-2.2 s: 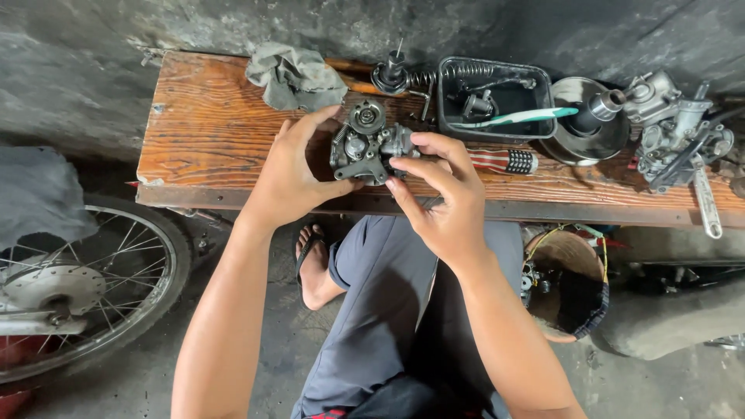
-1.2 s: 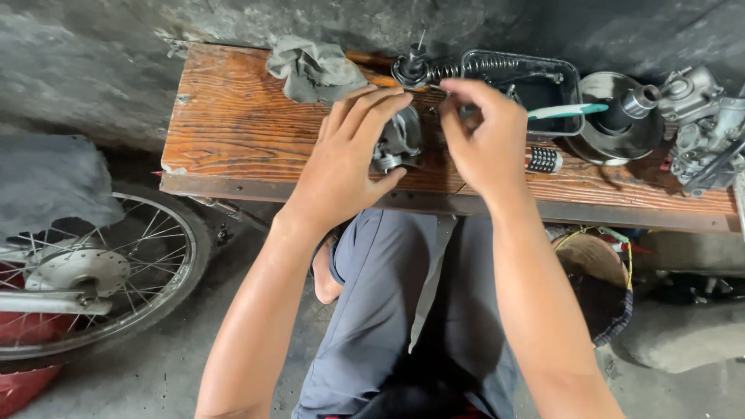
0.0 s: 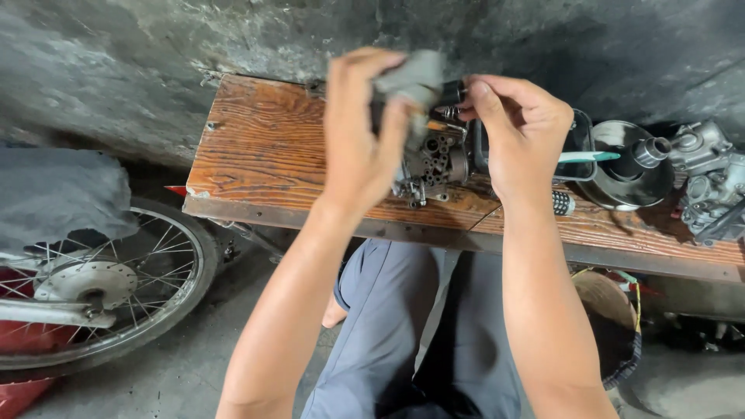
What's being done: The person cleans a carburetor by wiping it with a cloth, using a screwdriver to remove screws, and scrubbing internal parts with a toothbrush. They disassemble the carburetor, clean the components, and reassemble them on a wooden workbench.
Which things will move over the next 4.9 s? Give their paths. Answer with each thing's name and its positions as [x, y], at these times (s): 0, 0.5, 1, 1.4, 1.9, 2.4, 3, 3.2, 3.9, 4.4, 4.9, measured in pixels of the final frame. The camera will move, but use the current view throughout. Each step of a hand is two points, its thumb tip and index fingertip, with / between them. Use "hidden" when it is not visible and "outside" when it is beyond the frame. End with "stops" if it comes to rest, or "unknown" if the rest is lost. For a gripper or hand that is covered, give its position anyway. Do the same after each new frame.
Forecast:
gray cloth rag: [410, 84] [462, 123] [498, 150] [499, 186] [565, 158] [569, 128] [539, 203] [535, 208] [573, 176] [582, 153] [603, 143]
black diaphragm slide with needle: [449, 92] [501, 128] [574, 117] [535, 108] [518, 106] [580, 160] [584, 156] [571, 156] [569, 138] [552, 124] [588, 152]
left hand: [405, 105]/[395, 57] [450, 107]/[461, 77] [531, 150]/[521, 125] [501, 138]/[496, 139] [484, 113]/[498, 109] [542, 157]/[539, 162] [538, 165]/[533, 161] [525, 166]/[528, 160] [529, 159]/[525, 172] [508, 138]/[511, 152] [552, 183]/[548, 177]
right hand: [476, 90]/[474, 81] [516, 126]/[519, 117] [616, 146]/[616, 127] [507, 213]/[577, 126] [605, 148]/[605, 136] [538, 170]/[571, 136] [581, 161]/[558, 175] [575, 160]/[556, 178] [540, 168]/[546, 167] [601, 144]/[602, 131] [558, 185]/[613, 142]

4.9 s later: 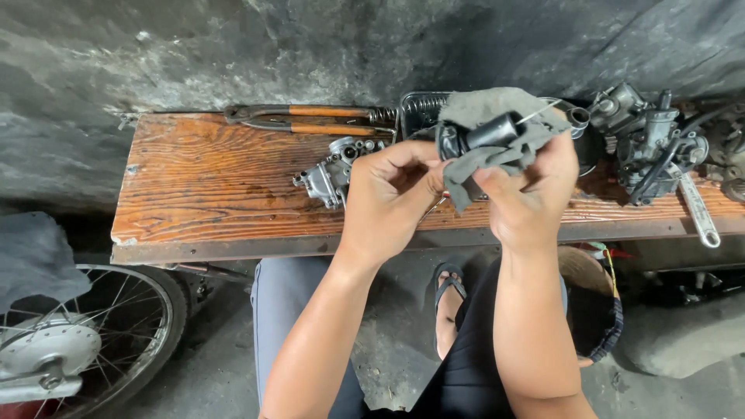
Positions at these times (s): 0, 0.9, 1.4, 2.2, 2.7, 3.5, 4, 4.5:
gray cloth rag: [495, 122] [494, 123] [466, 176] [481, 225] [482, 249] [462, 168] [507, 153] [512, 159]
black diaphragm slide with needle: [480, 135] [477, 156] [485, 188] [479, 201] [480, 188] [435, 148] [448, 153] [449, 153]
left hand: [460, 171]/[458, 166] [445, 174]/[436, 137] [421, 219]/[480, 162] [453, 219]/[483, 179] [479, 219]/[490, 160] [438, 185]/[441, 141] [432, 181]/[439, 137] [440, 179]/[439, 140]
right hand: [472, 171]/[520, 115] [540, 123]/[506, 128] [493, 127]/[465, 141] [497, 140]/[487, 127] [526, 141]/[497, 128] [444, 209]/[452, 182] [530, 154]/[538, 137] [514, 164]/[520, 103]

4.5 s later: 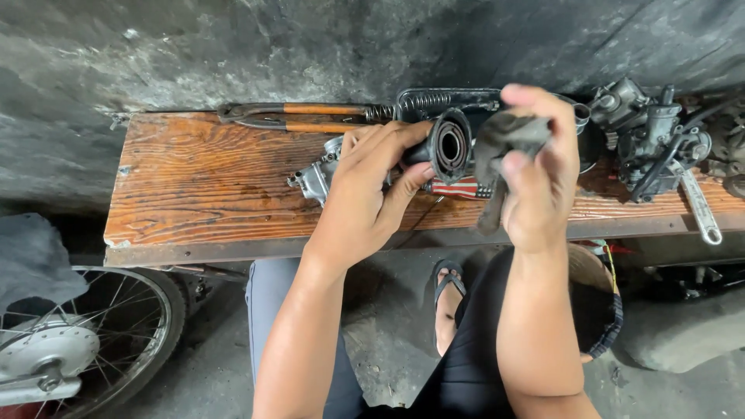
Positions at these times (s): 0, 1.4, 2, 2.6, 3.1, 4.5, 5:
gray cloth rag: [508, 151] [517, 178] [454, 175] [534, 126] [457, 150] [495, 130] [530, 119]
black diaphragm slide with needle: [442, 145] [465, 185] [439, 147] [444, 140] [441, 127] [419, 131] [424, 135]
left hand: [434, 173]/[431, 133] [435, 202]/[442, 176] [431, 186]/[422, 181] [426, 163]/[416, 169] [423, 151]/[415, 154] [412, 151]/[393, 159] [409, 155]/[393, 160]
right hand: [509, 156]/[516, 93] [487, 182]/[476, 167] [448, 202]/[466, 159] [557, 121]/[550, 72] [453, 161]/[452, 141] [467, 161]/[495, 95] [552, 118]/[540, 110]

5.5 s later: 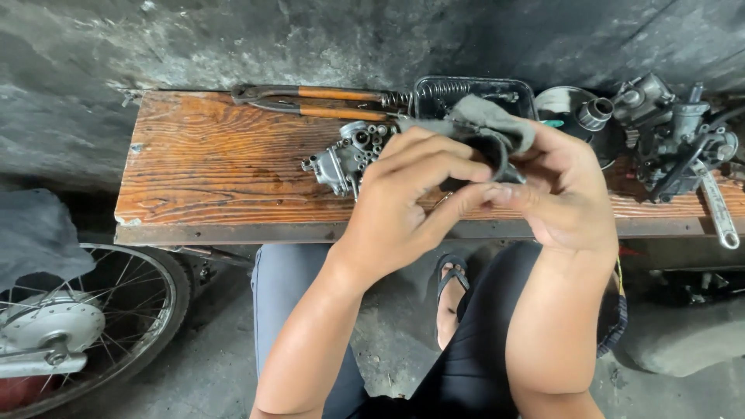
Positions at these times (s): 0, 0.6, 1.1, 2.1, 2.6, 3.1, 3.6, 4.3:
silver carburetor body: [347, 158] [347, 158] [347, 158] [347, 158] [373, 154] [353, 171] [343, 177] [342, 177]
gray cloth rag: [483, 121] [379, 161] [313, 156] [220, 105] stops
black diaphragm slide with needle: [489, 156] [439, 139] [391, 135] [450, 106] [466, 120] [439, 130] [389, 169] [377, 171]
left hand: [486, 196]/[485, 174] [405, 174]/[409, 147] [336, 154]/[327, 118] [313, 102]/[292, 79] [379, 174]/[372, 115] [361, 200]/[352, 142] [352, 208]/[348, 151] [354, 205]/[347, 148]
right hand: [496, 198]/[493, 131] [468, 161]/[439, 81] [421, 147]/[389, 85] [435, 136]/[470, 103] [448, 149]/[499, 104] [435, 159]/[468, 83] [396, 201]/[395, 123] [386, 190]/[384, 125]

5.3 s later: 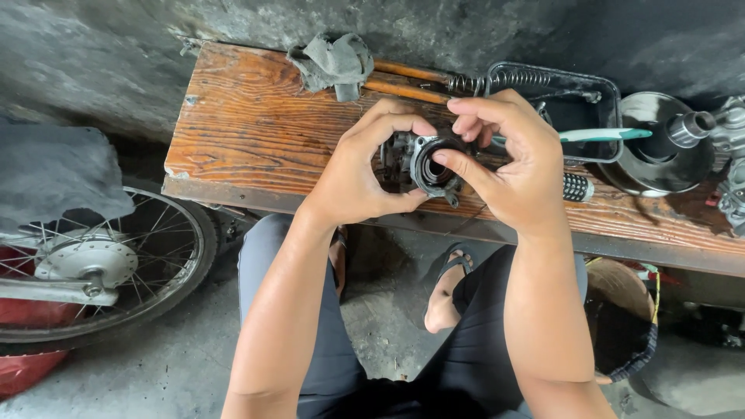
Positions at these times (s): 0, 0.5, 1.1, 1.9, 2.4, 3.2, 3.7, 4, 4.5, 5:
black diaphragm slide with needle: [440, 165] [436, 166] [435, 163] [434, 160] [433, 161] [432, 163] [429, 168] [427, 171] [426, 179] [430, 173]
left hand: [421, 194]/[428, 132] [424, 193]/[426, 134] [423, 196]/[427, 129] [423, 183]/[431, 151] [421, 184]/[431, 151] [419, 183]/[433, 147] [416, 167]/[425, 128] [410, 169]/[425, 127] [420, 160]/[424, 130] [423, 170]/[422, 134]
right hand: [435, 160]/[453, 111] [457, 153]/[458, 122] [453, 149]/[454, 139] [457, 179]/[456, 144] [446, 200]/[452, 142] [432, 201]/[451, 144] [457, 164]/[450, 144] [450, 156]/[448, 144] [440, 160]/[443, 147] [439, 191]/[440, 148]

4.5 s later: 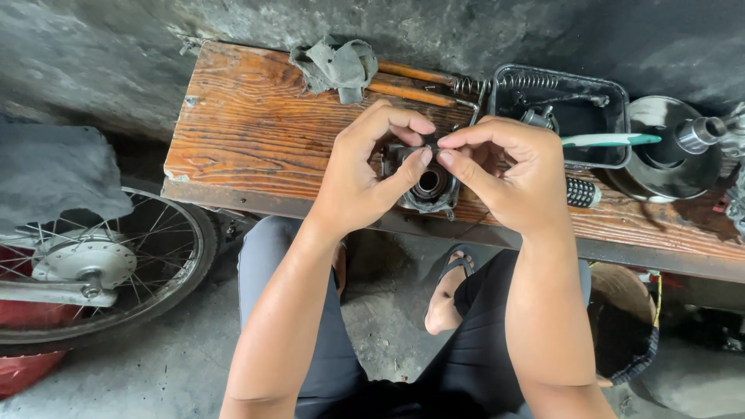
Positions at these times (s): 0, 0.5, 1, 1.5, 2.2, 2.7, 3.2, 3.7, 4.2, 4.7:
silver carburetor body: [418, 178] [417, 175] [416, 167] [414, 165] [424, 154] [407, 128] [404, 130] stops
black diaphragm slide with needle: [428, 179] [432, 174] [431, 170] [427, 169] [437, 162] [420, 135] [415, 136] [417, 138] stops
left hand: [422, 160]/[427, 130] [425, 171]/[425, 134] [421, 199]/[430, 134] [419, 197]/[427, 126] [420, 185]/[403, 98] [405, 158]/[383, 92] [410, 167]/[394, 84] [410, 168]/[398, 87] [411, 170]/[398, 90] [409, 174]/[397, 93]
right hand: [443, 161]/[445, 147] [441, 192]/[442, 149] [437, 203]/[441, 145] [448, 191]/[440, 142] [456, 190]/[461, 121] [437, 165]/[445, 116] [436, 166]/[443, 119] [439, 158]/[443, 122] [429, 167]/[441, 123] [446, 140]/[444, 125]

